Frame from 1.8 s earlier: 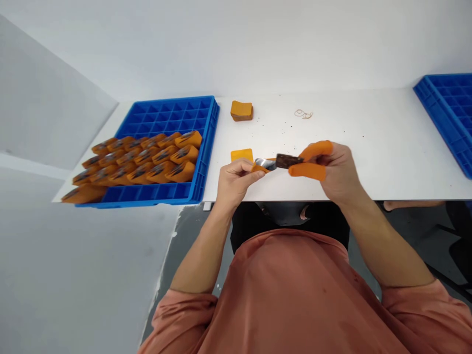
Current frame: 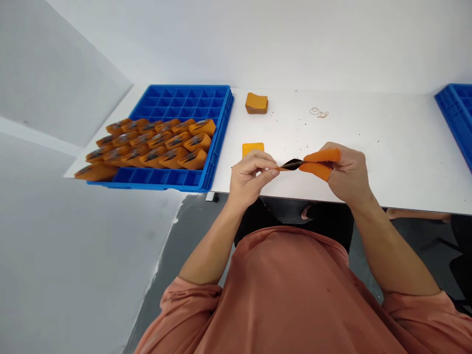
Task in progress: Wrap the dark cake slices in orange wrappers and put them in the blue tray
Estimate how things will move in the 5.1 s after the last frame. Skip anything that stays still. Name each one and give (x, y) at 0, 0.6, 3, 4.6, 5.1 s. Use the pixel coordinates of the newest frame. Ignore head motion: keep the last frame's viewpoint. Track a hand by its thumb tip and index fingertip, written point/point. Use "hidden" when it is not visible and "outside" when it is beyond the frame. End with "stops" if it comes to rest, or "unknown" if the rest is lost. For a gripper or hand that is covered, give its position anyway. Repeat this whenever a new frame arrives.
dark slice in orange wrapper: (291, 165) (290, 166) (100, 164) (104, 167) (103, 167)
left hand: (281, 172)/(277, 171) (280, 172)/(276, 172) (64, 173)/(80, 167) (103, 171)/(109, 168) (102, 169)/(110, 164)

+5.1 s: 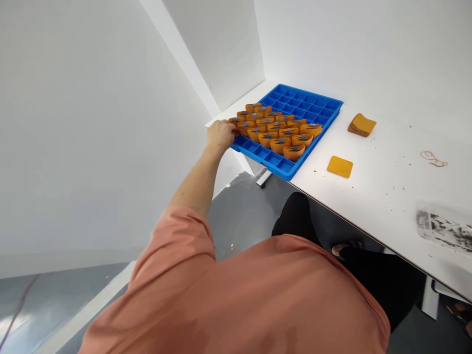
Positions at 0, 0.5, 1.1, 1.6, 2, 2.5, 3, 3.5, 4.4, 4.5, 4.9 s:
flat orange wrapper: (340, 166) (340, 166) (342, 167) (362, 149) (409, 142) (394, 151) (400, 137) stops

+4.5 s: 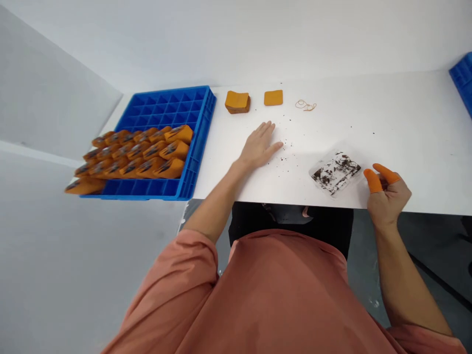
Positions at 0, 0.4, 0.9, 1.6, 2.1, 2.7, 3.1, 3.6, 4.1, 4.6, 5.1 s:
clear plastic container with crumbs: (336, 171) (336, 171) (336, 171) (336, 171) (333, 168) (234, 248) (270, 221) stops
left hand: (284, 143)/(278, 125) (297, 181)/(303, 156) (305, 178)/(307, 154) (267, 181)/(265, 164) (308, 164)/(310, 166) (220, 240)/(222, 242) (256, 214)/(260, 216) (257, 209)/(260, 214) (253, 210)/(256, 216) (258, 209)/(259, 216) (258, 209)/(257, 218)
right hand: (366, 173)/(372, 166) (368, 173)/(374, 166) (370, 172)/(373, 165) (390, 104)/(358, 106) (382, 102)/(362, 104) (362, 164)/(337, 145) (291, 170)/(295, 151) (281, 170)/(283, 152) (290, 146)/(296, 132) (283, 223)/(269, 180) (267, 244)/(270, 192)

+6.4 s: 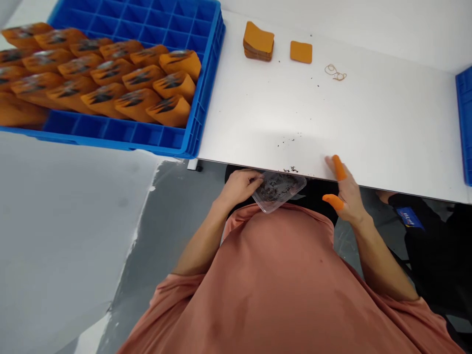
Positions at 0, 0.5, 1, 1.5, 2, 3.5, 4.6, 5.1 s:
clear plastic container with crumbs: (277, 189) (275, 189) (274, 188) (272, 189) (273, 189) (269, 189) (251, 202) (321, 154)
left hand: (261, 179)/(262, 184) (262, 179)/(263, 183) (259, 178)/(261, 182) (258, 179)/(260, 182) (257, 178)/(259, 182) (257, 178)/(259, 181) (243, 190)/(238, 197) (320, 150)/(308, 148)
right hand: (322, 198)/(331, 156) (289, 212)/(299, 165) (350, 171)/(304, 144) (281, 206)/(275, 159) (293, 151)/(296, 117) (280, 206)/(274, 159) (302, 204)/(287, 169) outside/(426, 191)

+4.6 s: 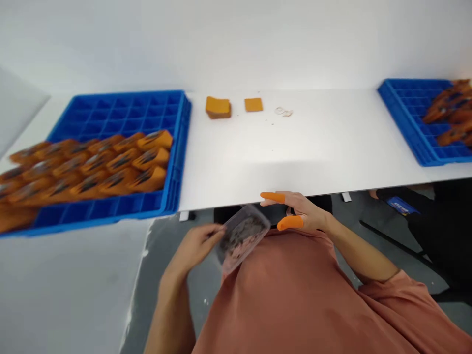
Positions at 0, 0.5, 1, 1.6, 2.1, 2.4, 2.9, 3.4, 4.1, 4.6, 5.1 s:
clear plastic container with crumbs: (241, 238) (294, 174) (345, 156) (368, 152) (377, 149) stops
left hand: (228, 229)/(227, 237) (286, 174)/(278, 174) (352, 160)/(338, 152) (297, 183)/(289, 176) unknown
right hand: (275, 229)/(258, 200) (427, 203)/(385, 183) (420, 190)/(379, 172) (373, 158)/(363, 152) (306, 163)/(287, 123) (307, 127)/(269, 103) (322, 108)/(296, 107) (281, 114)/(276, 123) (314, 95)/(270, 106) (337, 84)/(296, 81) (337, 85)/(295, 84)

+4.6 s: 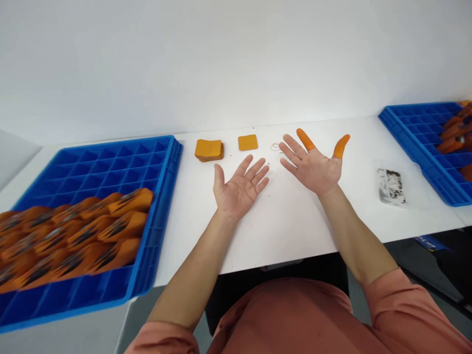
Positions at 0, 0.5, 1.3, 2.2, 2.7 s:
left hand: (215, 158)/(253, 156) (215, 158)/(256, 158) (217, 159)/(257, 167) unknown
right hand: (340, 133)/(292, 127) (340, 132)/(291, 128) (335, 162)/(315, 165) (301, 150)/(303, 145) (294, 147)/(295, 148)

